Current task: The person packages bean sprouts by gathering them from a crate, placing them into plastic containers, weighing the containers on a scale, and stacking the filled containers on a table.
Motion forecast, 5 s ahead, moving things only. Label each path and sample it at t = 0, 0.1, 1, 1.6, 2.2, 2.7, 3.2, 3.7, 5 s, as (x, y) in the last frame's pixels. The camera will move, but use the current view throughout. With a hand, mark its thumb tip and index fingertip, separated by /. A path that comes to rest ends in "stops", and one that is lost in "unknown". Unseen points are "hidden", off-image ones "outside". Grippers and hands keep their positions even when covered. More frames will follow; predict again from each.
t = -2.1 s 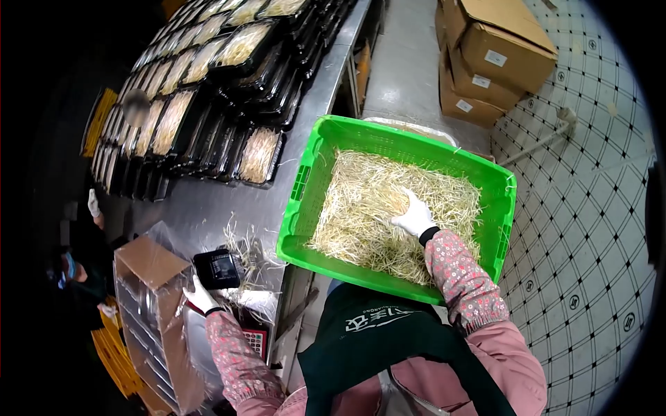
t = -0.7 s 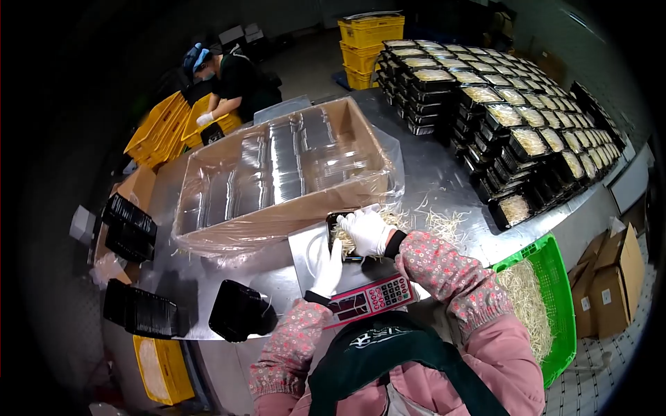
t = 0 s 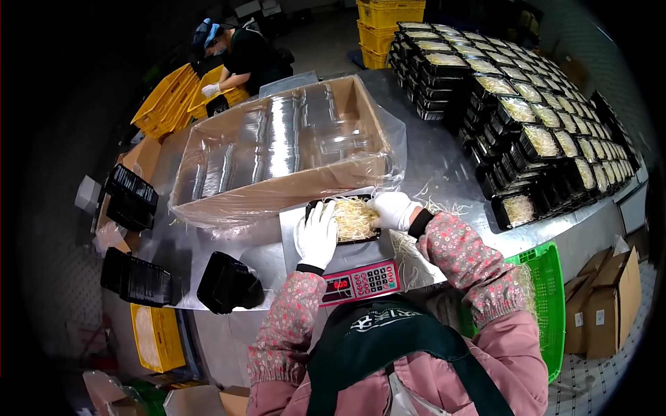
left hand: (334, 222)/(331, 203) (334, 222)/(331, 205) (294, 214)/(292, 199) (315, 223)/(301, 200) (353, 232)/(340, 202) (312, 224)/(298, 204) (311, 251)/(290, 220) (330, 236)/(310, 201) (337, 237)/(320, 196)
right hand: (374, 222)/(375, 211) (374, 216)/(375, 211) (343, 219)/(338, 189) (362, 225)/(352, 186) (381, 207)/(383, 207) (393, 197)/(393, 182) (415, 192)/(416, 184) (408, 192)/(410, 188) (365, 229)/(370, 230)

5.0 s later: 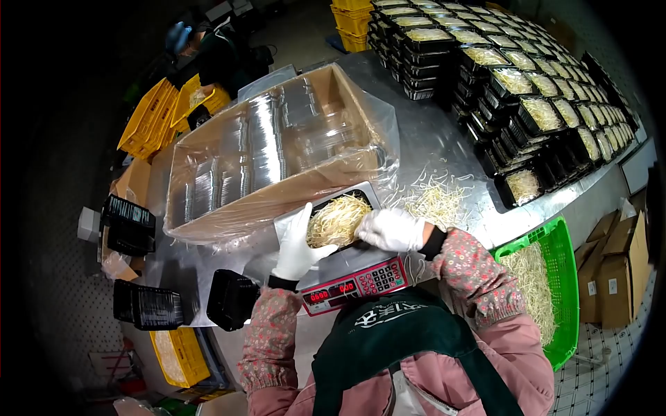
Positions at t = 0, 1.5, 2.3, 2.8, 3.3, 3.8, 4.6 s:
black plastic tray: (339, 222) (330, 211) (335, 220) (335, 220) (337, 220) (334, 222) (328, 219)
clear plastic lid: hidden hidden (317, 146) (275, 169) (335, 221) (332, 222) (327, 219)
left hand: (334, 246)/(310, 205) (339, 222)/(332, 203) (301, 234)/(290, 218) (243, 216)/(241, 205) (304, 221)/(297, 213) (297, 222)/(301, 215) (309, 251)/(308, 249)
right hand: (361, 235)/(367, 235) (339, 223)/(340, 192) (335, 139)/(334, 140) (322, 209)/(310, 206) (353, 187)/(348, 180) (338, 190)/(344, 192) (364, 215)/(371, 212)

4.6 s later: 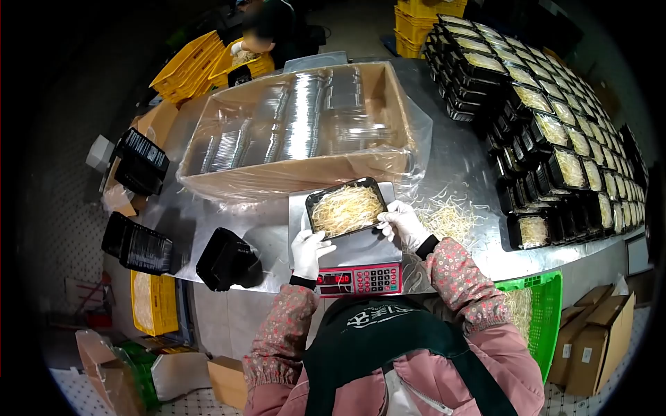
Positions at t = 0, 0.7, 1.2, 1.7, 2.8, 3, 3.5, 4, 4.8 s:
black plastic tray: (347, 208) (354, 213) (528, 233) (542, 229) stops
clear plastic lid: (347, 207) (355, 211) (533, 232) (545, 228) stops
black plastic tray: (225, 259) (225, 259) (225, 259) (225, 259) (225, 259) (225, 259) (230, 258) (331, 174) (452, 219)
handful of bean sprouts: (347, 208) (353, 214) (529, 233) (543, 229) stops
small heap of loose bean sprouts: (445, 219) (445, 219) (445, 219) (445, 219) (445, 219) (429, 227) (440, 231) (446, 232) (446, 232)
left hand: (318, 233)/(317, 232) (349, 231)/(355, 235) (332, 206)/(312, 188) (432, 233)/(436, 223) (301, 235)/(299, 223) (265, 247)/(240, 237) (227, 271)/(225, 268) (332, 216)/(335, 203) (509, 337)/(528, 323)
right hand: (381, 214)/(388, 212) (357, 196)/(358, 187) (528, 252)/(524, 251) (537, 254)/(540, 253) (472, 184)/(484, 177) (426, 204)/(423, 191) (423, 228)/(422, 224) (483, 262)/(483, 260) (513, 381)/(524, 382)

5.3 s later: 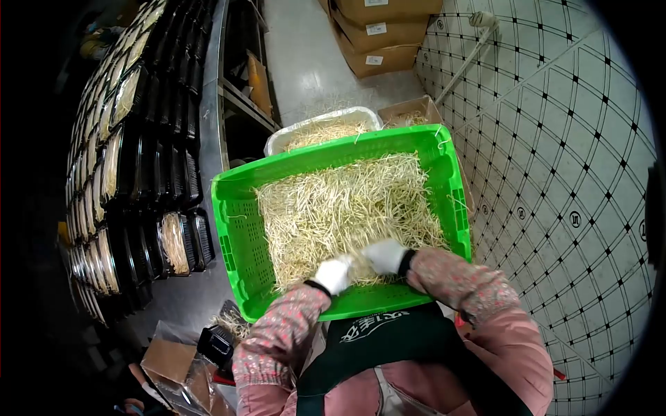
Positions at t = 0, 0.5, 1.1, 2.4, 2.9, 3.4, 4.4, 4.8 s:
large mass of bean sprouts: (349, 220) (349, 217) (351, 218) (349, 225) (340, 229) (343, 225) (337, 232) (343, 231)
left hand: (352, 273)/(351, 261) (361, 233)/(356, 212) (360, 269)/(365, 254) (319, 235)/(312, 211) (294, 265)/(289, 249) (314, 268)/(316, 236) (300, 250)/(291, 233) (289, 293)/(304, 277)
right hand: (371, 265)/(366, 258) (367, 228)/(368, 222) (386, 262)/(378, 251) (385, 223)/(381, 201) (401, 252)/(391, 233) (331, 238)/(330, 195) (357, 233)/(354, 205) (359, 287)/(338, 266)

